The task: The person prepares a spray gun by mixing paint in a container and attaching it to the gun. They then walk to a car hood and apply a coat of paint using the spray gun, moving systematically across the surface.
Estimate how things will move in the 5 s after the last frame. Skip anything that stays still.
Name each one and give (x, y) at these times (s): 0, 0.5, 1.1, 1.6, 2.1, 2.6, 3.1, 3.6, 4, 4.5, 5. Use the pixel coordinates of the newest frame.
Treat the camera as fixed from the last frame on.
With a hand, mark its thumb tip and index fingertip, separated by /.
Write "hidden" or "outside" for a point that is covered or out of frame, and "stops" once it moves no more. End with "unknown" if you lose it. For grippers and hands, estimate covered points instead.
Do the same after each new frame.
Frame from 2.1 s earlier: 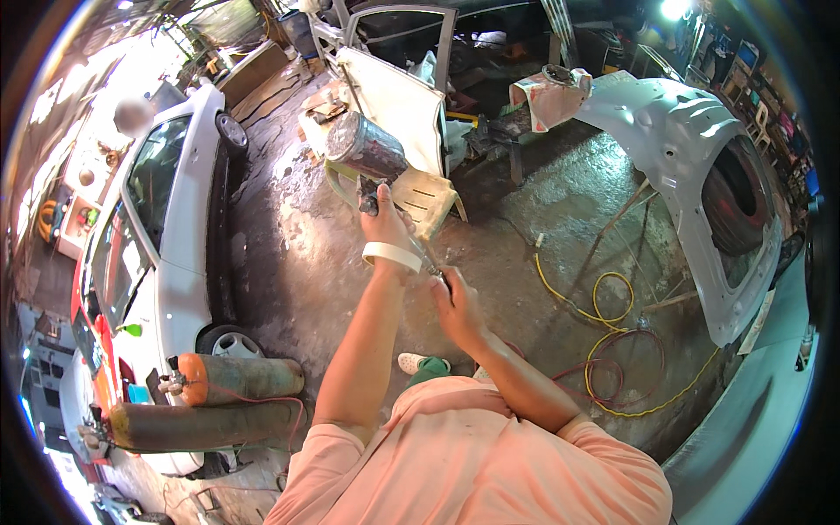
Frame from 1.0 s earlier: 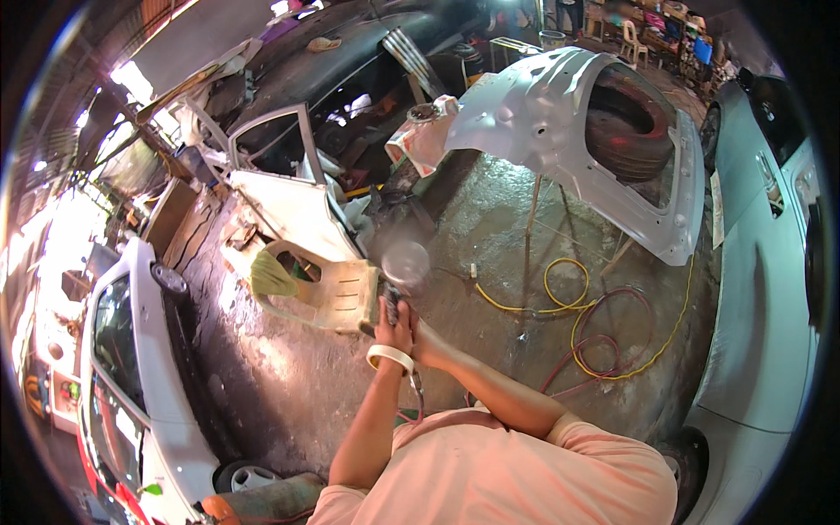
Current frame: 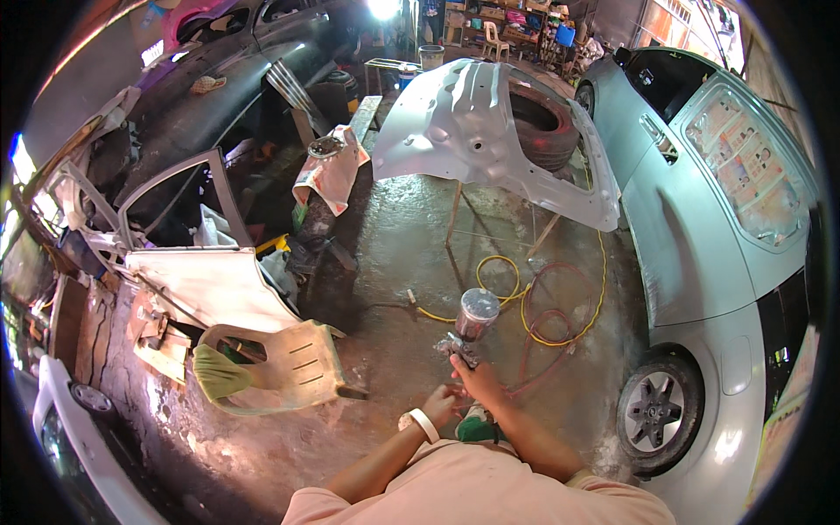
metal spray gun with paint cup: (469, 332) (445, 349) (437, 350) (439, 348) (437, 348) (419, 360) (356, 396) (233, 435) (208, 451) (208, 431) (227, 361)
yellow-green cloth: (219, 374) (219, 374) (219, 374) (219, 374) (219, 374) (219, 374) (219, 374) (219, 374) (217, 375) (173, 355) (96, 309)
red air hose: (549, 328) (535, 338) (532, 344) (532, 343) (534, 345) (544, 354) (514, 369) (403, 349) (344, 337) (332, 349) (331, 405)
left hand: (462, 393)/(460, 387) (453, 370)/(424, 350) (442, 375)/(416, 352) (443, 374)/(419, 351) (444, 375)/(418, 352) (428, 387)/(406, 367) (367, 414)/(338, 400) (242, 447)/(254, 440) (215, 462)/(225, 453) (214, 437)/(225, 432) (232, 372)/(249, 375)
right hand: (452, 361)/(456, 371) (436, 380)/(441, 373) (428, 386)/(433, 376) (428, 385)/(434, 374) (429, 386)/(433, 376) (418, 399)/(422, 395) (374, 433)/(369, 418) (264, 443)/(247, 427) (233, 374)/(237, 366) (184, 354)/(188, 354) (126, 291)/(135, 285)

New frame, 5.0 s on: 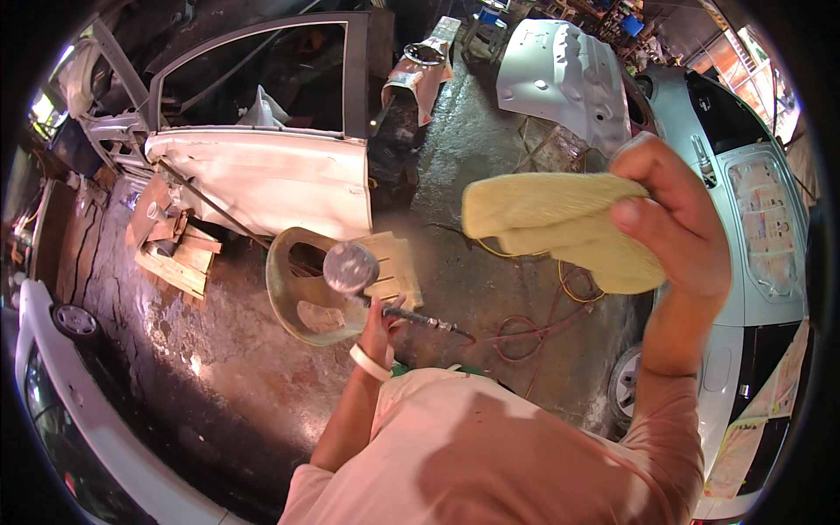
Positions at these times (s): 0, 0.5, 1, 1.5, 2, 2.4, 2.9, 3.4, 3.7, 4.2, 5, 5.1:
metal spray gun with paint cup: (360, 281) (487, 270) (518, 301) (555, 284) (630, 250) (550, 295) (550, 307) (611, 275) (574, 265) (620, 337) (697, 371) (699, 368)
yellow-green cloth: (564, 226) (651, 379) (603, 354) (580, 347) (583, 305) (598, 360) (598, 363) (597, 324) (580, 339) (599, 393) (685, 394) (688, 392)
red air hose: (528, 336) (617, 281) (618, 288) (630, 350) (661, 365) (641, 353) (636, 361) (651, 372) (629, 356) (638, 364) (663, 362) (661, 359)
left hand: (372, 296)/(390, 300) (490, 290)/(497, 309) (523, 329)/(522, 343) (560, 306)/(565, 317) (624, 269)/(620, 277) (550, 315)/(550, 317) (549, 324)/(561, 324) (609, 291)/(615, 298) (571, 277)/(571, 291) (616, 341)/(604, 355) (670, 379)/(670, 378) (669, 380)/(669, 379)
right hand: (613, 202)/(610, 193) (695, 346)/(695, 337) (634, 329)/(637, 323) (554, 407)/(545, 387) (523, 343)/(523, 313) (612, 350)/(611, 337) (609, 376)/(602, 351) (538, 303)/(539, 287) (557, 364)/(555, 357) (610, 360)/(616, 357) (684, 376)/(686, 367) (688, 374)/(689, 365)

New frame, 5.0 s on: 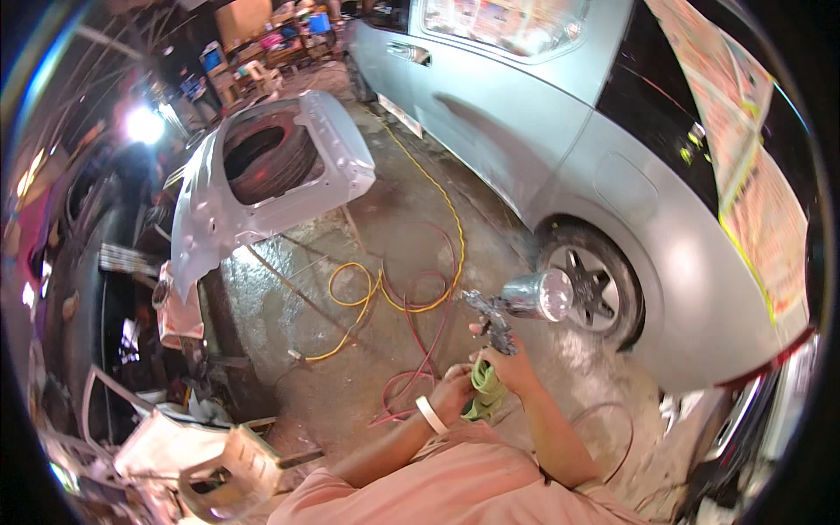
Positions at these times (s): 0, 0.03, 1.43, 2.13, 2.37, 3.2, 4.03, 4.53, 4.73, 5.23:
metal spray gun with paint cup: (512, 308) (511, 299) (426, 166) (424, 155) (426, 154) (430, 188) (438, 187) (440, 172) (436, 167) (425, 160)
yellow-green cloth: (484, 390) (489, 381) (449, 186) (444, 173) (446, 171) (472, 199) (476, 208) (465, 197) (454, 194) (437, 179)
red air hose: (417, 374) (418, 369) (400, 209) (400, 210) (401, 207) (402, 215) (404, 218) (408, 223) (403, 214) (399, 207)
left hand: (467, 370)/(474, 363) (477, 367)/(483, 359) (447, 193)/(443, 191) (434, 185)/(440, 185) (436, 183)/(435, 186) (443, 186)/(419, 208) (451, 191)/(428, 205) (437, 211)/(443, 217) (442, 195)/(447, 196) (433, 192)/(436, 192)
right hand: (479, 351)/(478, 330) (483, 341)/(481, 322) (423, 175)/(427, 178) (419, 162)/(423, 167) (421, 161)/(424, 164) (438, 198)/(440, 202) (444, 201)/(447, 206) (437, 183)/(439, 187) (432, 179)/(434, 180) (418, 168)/(422, 171)

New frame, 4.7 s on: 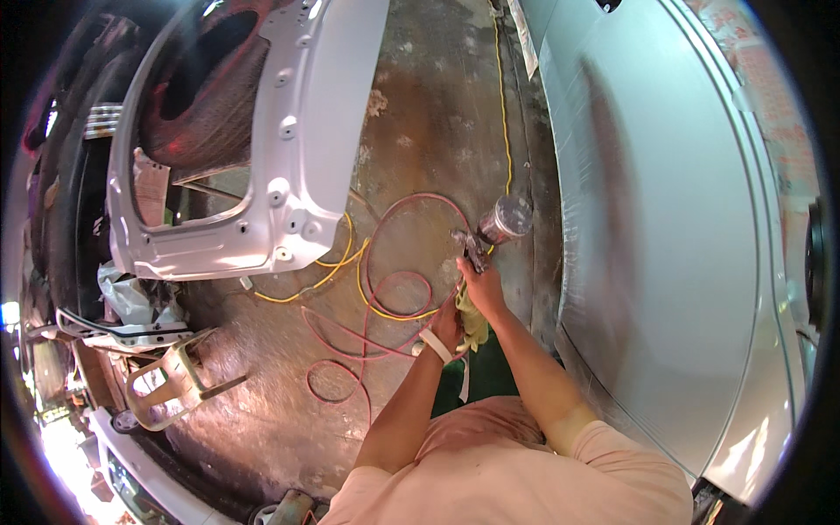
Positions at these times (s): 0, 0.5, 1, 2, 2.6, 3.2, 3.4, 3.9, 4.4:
metal spray gun with paint cup: (488, 235) (491, 175) (494, 162) (570, 94) (417, 258) (431, 89) (439, 15) outside outside
yellow-green cloth: (471, 320) (479, 241) (485, 228) (596, 233) (477, 318) (487, 141) (491, 54) outside outside
red air hose: (374, 302) (390, 256) (388, 244) (434, 369) (410, 387) (441, 268) (485, 173) (495, 47) (494, 33)
left hand: (457, 299)/(469, 293) (468, 237)/(476, 235) (470, 223)/(480, 221) (393, 371)/(387, 356) (355, 411)/(346, 411) (388, 339)/(379, 342) (421, 277)/(410, 287) (464, 174)/(452, 191) (468, 176)/(457, 196)
right hand: (460, 263)/(468, 251) (468, 190)/(475, 190) (471, 177)/(479, 180) (550, 148)/(544, 142) (430, 304)/(422, 273) (443, 121)/(441, 109) (450, 36)/(451, 31) outside outside

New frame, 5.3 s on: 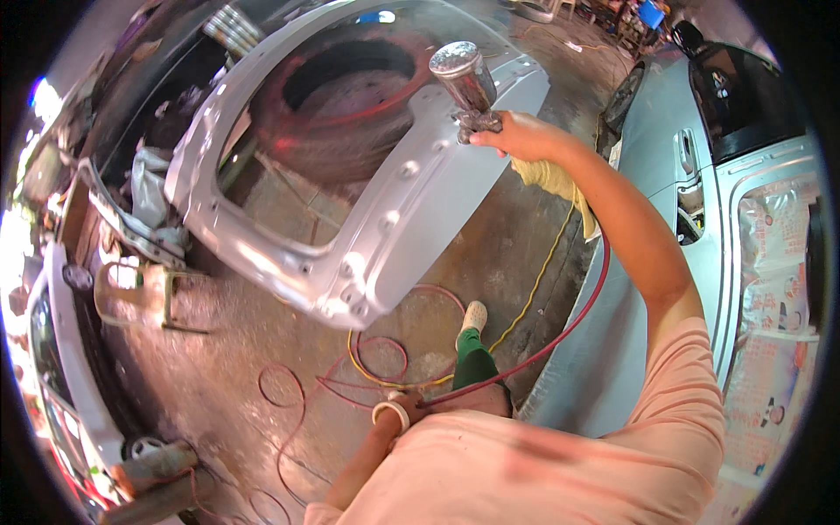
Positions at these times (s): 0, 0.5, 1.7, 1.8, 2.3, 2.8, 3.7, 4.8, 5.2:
metal spray gun with paint cup: (471, 102) (367, 326) (574, 139) (587, 117) (602, 67) (550, 70) (305, 364) (133, 192) (125, 185)
yellow-green cloth: (555, 182) (446, 426) (600, 214) (611, 187) (609, 124) (590, 138) (371, 465) (128, 262) (114, 243)
red air hose: (541, 352) (424, 449) (555, 313) (569, 288) (582, 230) (567, 272) (310, 457) (156, 311) (131, 288)
left hand: (431, 412)/(421, 404) (366, 443)/(360, 440) (451, 387)/(435, 387) (468, 372)/(451, 372) (503, 339)/(484, 339) (456, 380)/(447, 372) (260, 422)/(259, 412) (170, 322)/(174, 317) (154, 266)/(160, 269)
right hand: (471, 138)/(482, 135) (370, 386)/(396, 354) (569, 167)/(572, 167) (581, 140)/(582, 142) (588, 77)/(588, 82) (545, 91)/(549, 98) (308, 403)/(320, 380) (128, 221)/(139, 216) (121, 202)/(131, 202)

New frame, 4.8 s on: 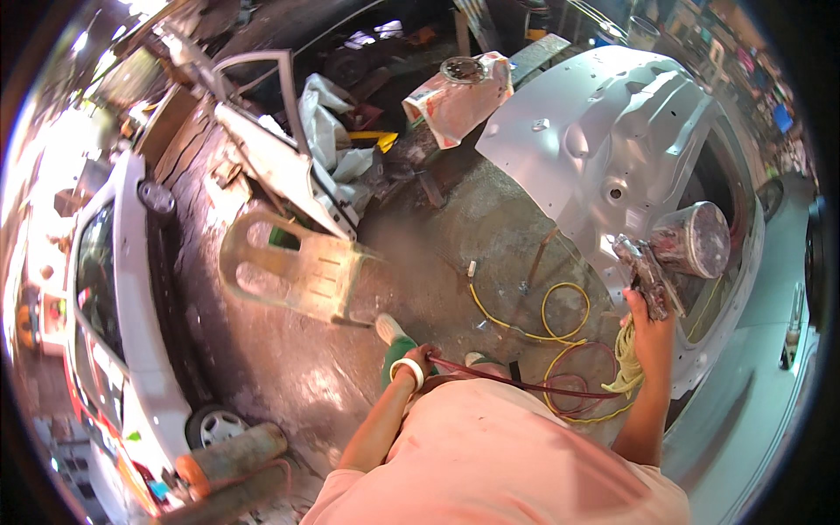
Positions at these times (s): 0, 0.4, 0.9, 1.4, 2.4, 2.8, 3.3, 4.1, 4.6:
metal spray gun with paint cup: (663, 257) (575, 194) (461, 129) (498, 135) (506, 89) (594, 101) (494, 65) (583, 61) (531, 46)
yellow-green cloth: (627, 358) (493, 275) (403, 190) (418, 197) (455, 163) (529, 196) (471, 132) (562, 139) (522, 106)
red air hose: (518, 383) (430, 327) (325, 229) (331, 229) (331, 222) (328, 227) (335, 211) (370, 206) (377, 178)
left hand: (429, 358)/(433, 351) (371, 257)/(377, 262) (323, 184)/(332, 191) (342, 199)/(348, 206) (337, 191)/(341, 200) (336, 180)/(341, 186) (328, 181)/(333, 188) (347, 169)/(351, 174) (354, 155)/(359, 162)
right hand: (630, 291)/(632, 284) (534, 208)/(544, 215) (427, 138)/(448, 148) (460, 141)/(487, 153) (477, 101)/(495, 112) (561, 115)/(583, 130) (470, 79)/(487, 84) (559, 77)/(578, 81) (510, 58)/(525, 66)

